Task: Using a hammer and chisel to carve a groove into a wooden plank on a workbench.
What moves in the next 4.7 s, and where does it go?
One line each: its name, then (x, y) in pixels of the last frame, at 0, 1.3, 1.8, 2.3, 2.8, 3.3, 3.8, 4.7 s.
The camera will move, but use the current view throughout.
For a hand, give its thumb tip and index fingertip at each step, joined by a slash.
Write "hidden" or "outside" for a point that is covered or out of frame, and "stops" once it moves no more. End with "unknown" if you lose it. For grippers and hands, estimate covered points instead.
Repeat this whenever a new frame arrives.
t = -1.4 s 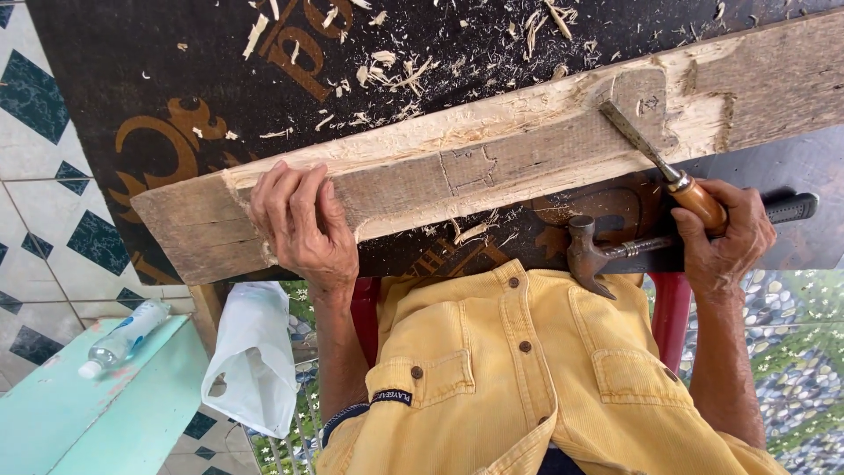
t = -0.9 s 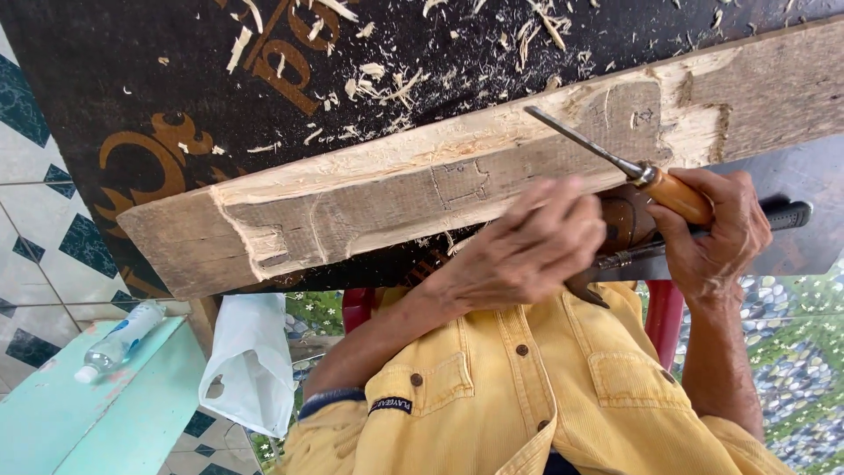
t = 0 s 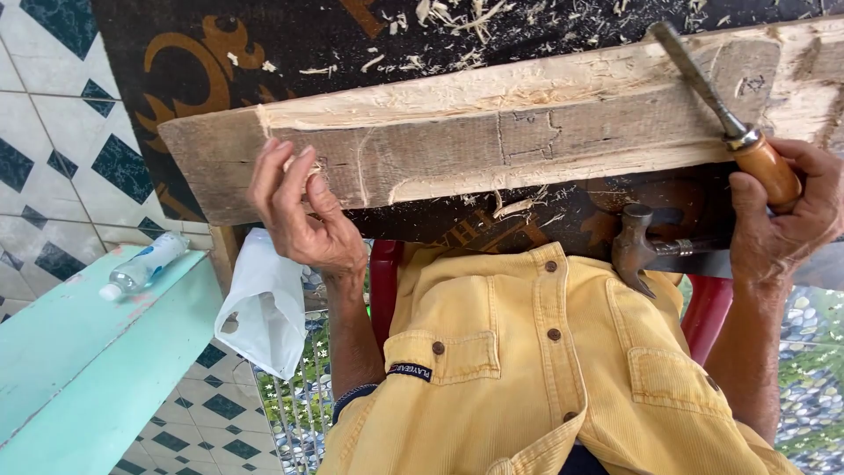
wood-handled chisel: (733, 129) (737, 136) (721, 138) (679, 130) (643, 112) (610, 137) (602, 128) (607, 113)
long carved wooden plank: (600, 127) (575, 119) (613, 120) (610, 123) (604, 102) (595, 110) (600, 117) (615, 117)
left hand: (307, 184)/(307, 153) (233, 144)/(232, 101) (257, 133)/(256, 102) (250, 129)/(247, 100) (247, 124)/(244, 95) (245, 131)/(242, 102) (244, 130)/(244, 100) (636, 133)/(652, 108)
right hand: (739, 167)/(779, 146) (740, 178)/(770, 155) (716, 178)/(771, 153) (719, 161)/(754, 116) (707, 139)/(712, 73) (671, 165)/(658, 125) (660, 157)/(660, 123) (651, 132)/(659, 90)

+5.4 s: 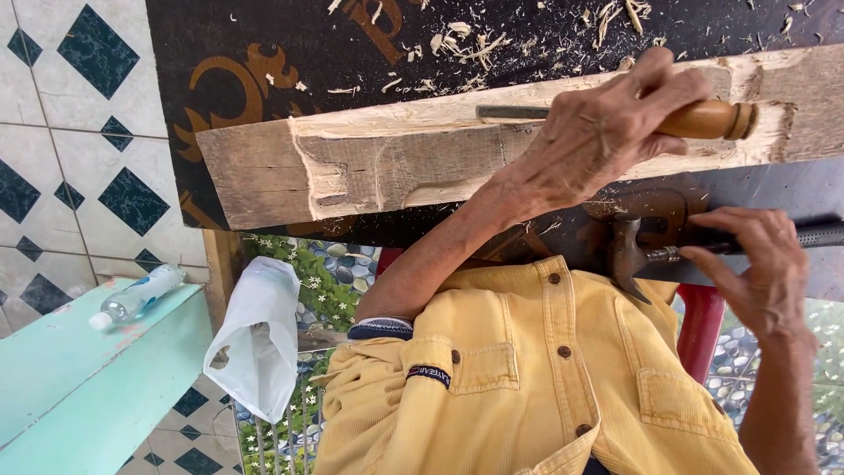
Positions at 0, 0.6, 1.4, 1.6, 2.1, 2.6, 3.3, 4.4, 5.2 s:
wood-handled chisel: (617, 116) (636, 105) (628, 108) (629, 106) (618, 108) (610, 108) (610, 104) (625, 105) (645, 90)
claw hammer with black grip: (717, 248) (714, 243) (715, 244) (714, 246) (710, 249) (706, 280) outside outside outside
left hand: (683, 135)/(692, 90) (720, 118)/(733, 63) (711, 118)/(725, 70) (705, 112)/(722, 66) (691, 116)/(712, 68) (678, 125)/(689, 68) (682, 120)/(676, 75) (697, 118)/(699, 65) (712, 102)/(727, 48)
right hand: (691, 248)/(707, 219) (674, 238)/(689, 218) (674, 237)/(689, 219) (674, 237)/(689, 219) (680, 259)/(696, 232) (691, 281)/(698, 263) (841, 253)/(792, 232) outside/(816, 194) outside

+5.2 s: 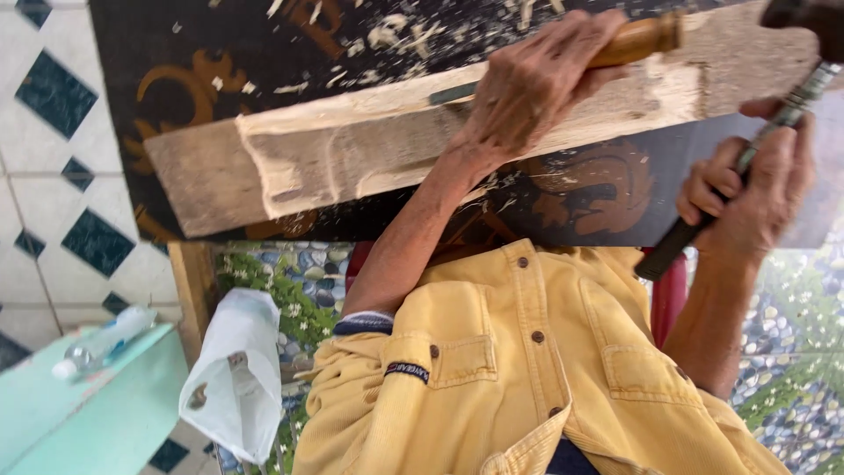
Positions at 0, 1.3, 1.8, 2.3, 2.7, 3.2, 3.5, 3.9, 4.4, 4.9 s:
wood-handled chisel: (557, 65) (538, 71) (536, 65) (527, 67) (522, 69) (522, 72) (519, 72) (519, 73) (519, 78) (511, 72)
claw hammer with black grip: (778, 125) (714, 134) (744, 125) (700, 140) (789, 133) (735, 138) (714, 136) (702, 147) (696, 153) (715, 147)
left hand: (616, 69)/(614, 16) (601, 63)/(589, 24) (602, 65)/(588, 16) (591, 62)/(582, 24) (590, 64)/(578, 27) (587, 70)/(576, 32) (586, 68)/(577, 31) (584, 68)/(574, 32) (580, 69)/(571, 34) (578, 67)/(566, 27)
right hand: (771, 131)/(734, 121) (716, 128)/(683, 129) (741, 118)/(705, 113) (707, 123)/(674, 127) (801, 115)/(763, 106) (743, 119)/(710, 116) (747, 102)/(705, 115) (710, 119)/(676, 133) (703, 126)/(673, 141) (713, 125)/(692, 139)

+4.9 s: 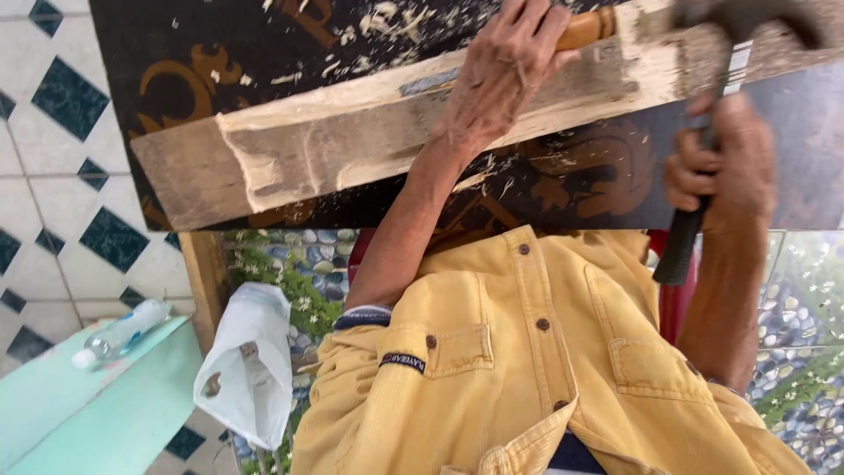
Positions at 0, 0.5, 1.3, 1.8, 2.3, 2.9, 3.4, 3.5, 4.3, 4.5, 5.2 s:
wood-handled chisel: (508, 57) (508, 59) (502, 53) (496, 52) (488, 52) (490, 57) (494, 56) (494, 52) (492, 61) (486, 61) (482, 62)
claw hammer with black grip: (713, 124) (714, 107) (714, 111) (685, 151) (789, 128) (670, 139) (694, 131) (732, 119) (713, 117) (674, 135) (655, 141)
left hand: (576, 50)/(561, 8) (572, 51)/(562, 4) (567, 42)/(558, 3) (554, 49)/(547, 10) (540, 50)/(541, 2) (544, 55)/(542, 11) (546, 53)/(543, 12) (547, 50)/(542, 11) (545, 59)/(541, 15) (541, 58)/(540, 8) (534, 58)/(531, 10)
right hand: (711, 101)/(690, 117) (717, 86)/(687, 104) (729, 83)/(699, 101) (682, 147)/(661, 116) (760, 162)/(733, 156) (672, 166)/(646, 169) (685, 164)/(664, 165) (706, 154)/(686, 155) (680, 160)/(667, 156) (673, 162)/(648, 164) (656, 172)/(633, 174)

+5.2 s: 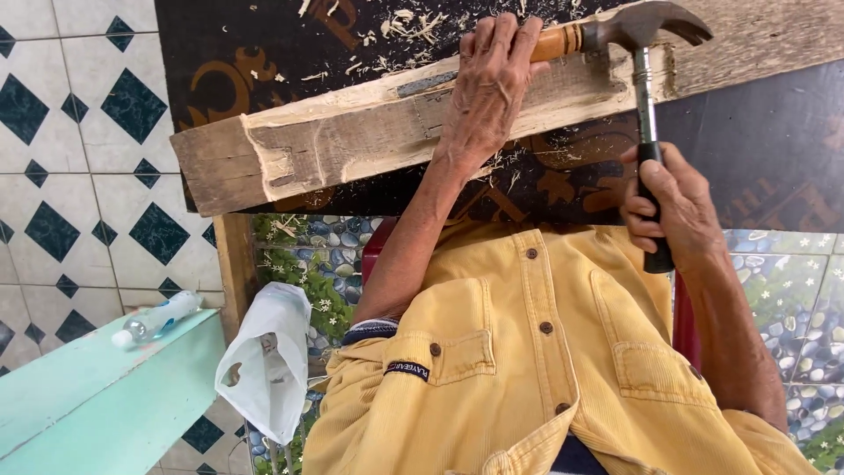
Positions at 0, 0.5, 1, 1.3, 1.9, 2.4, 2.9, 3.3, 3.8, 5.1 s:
wood-handled chisel: (489, 65) (493, 59) (495, 61) (490, 61) (488, 61) (487, 57) (487, 57) (487, 58) (479, 56) (470, 61)
claw hammer with black grip: (648, 131) (662, 118) (731, 110) (648, 124) (702, 117) (684, 114) (648, 121) (643, 123) (679, 106) (677, 103)
left hand: (539, 60)/(534, 15) (549, 58)/(538, 18) (552, 62)/(540, 19) (548, 64)/(535, 21) (545, 56)/(528, 15) (544, 53)/(526, 11) (544, 54)/(527, 12) (545, 54)/(530, 15) (542, 52)/(525, 14) (526, 55)/(510, 11)
right hand: (649, 161)/(628, 164) (654, 153)/(639, 157) (714, 150)/(698, 152) (650, 163)/(636, 161) (680, 155)/(662, 154) (661, 158)/(650, 157) (643, 161)/(630, 162) (641, 161)/(628, 163) (661, 152)/(650, 154) (650, 144)/(640, 151)

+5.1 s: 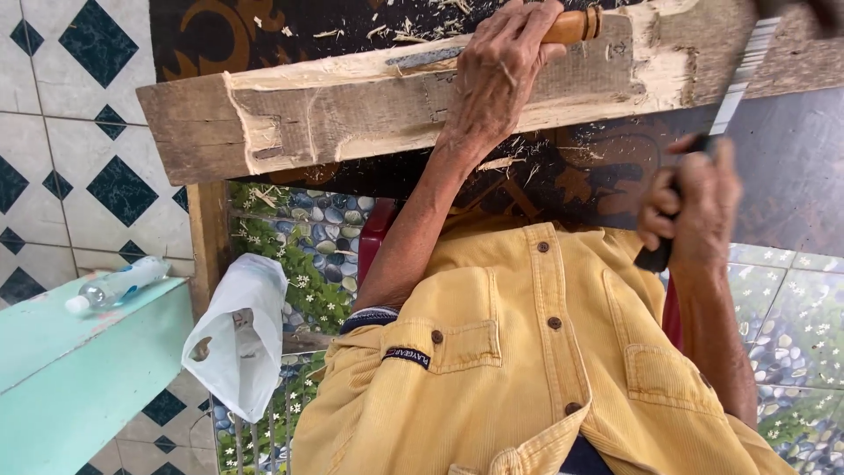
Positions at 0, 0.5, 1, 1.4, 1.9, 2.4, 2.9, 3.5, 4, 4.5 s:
wood-handled chisel: (498, 42) (497, 44) (499, 42) (490, 55) (551, 42) (546, 42) (545, 42) (551, 42) (541, 43) (538, 43)
claw hammer with black grip: (723, 116) (655, 128) (662, 127) (684, 137) (760, 137) (730, 139) (749, 132) (761, 123) (704, 134) (726, 137)
long carved wooden plank: (517, 79) (517, 79) (517, 79) (511, 90) (565, 84) (576, 76) stops
left hand: (558, 44)/outside (557, 50)/(551, 3) (568, 64)/(557, 7) (546, 138)/(569, 15) (611, 126)/(639, 4) (591, 51)/(615, 5) (596, 52)/(610, 10) (599, 52)/(612, 9) (592, 51)/(604, 7) (589, 56)/(600, 8)
right hand: (687, 156)/(673, 161) (649, 165)/(634, 170) (651, 163)/(636, 168) (672, 172)/(657, 179) (753, 165)/(720, 173) (727, 163)/(700, 177) (737, 164)/(711, 172) (739, 153)/(717, 164) (702, 161)/(677, 173) (714, 168)/(694, 176)

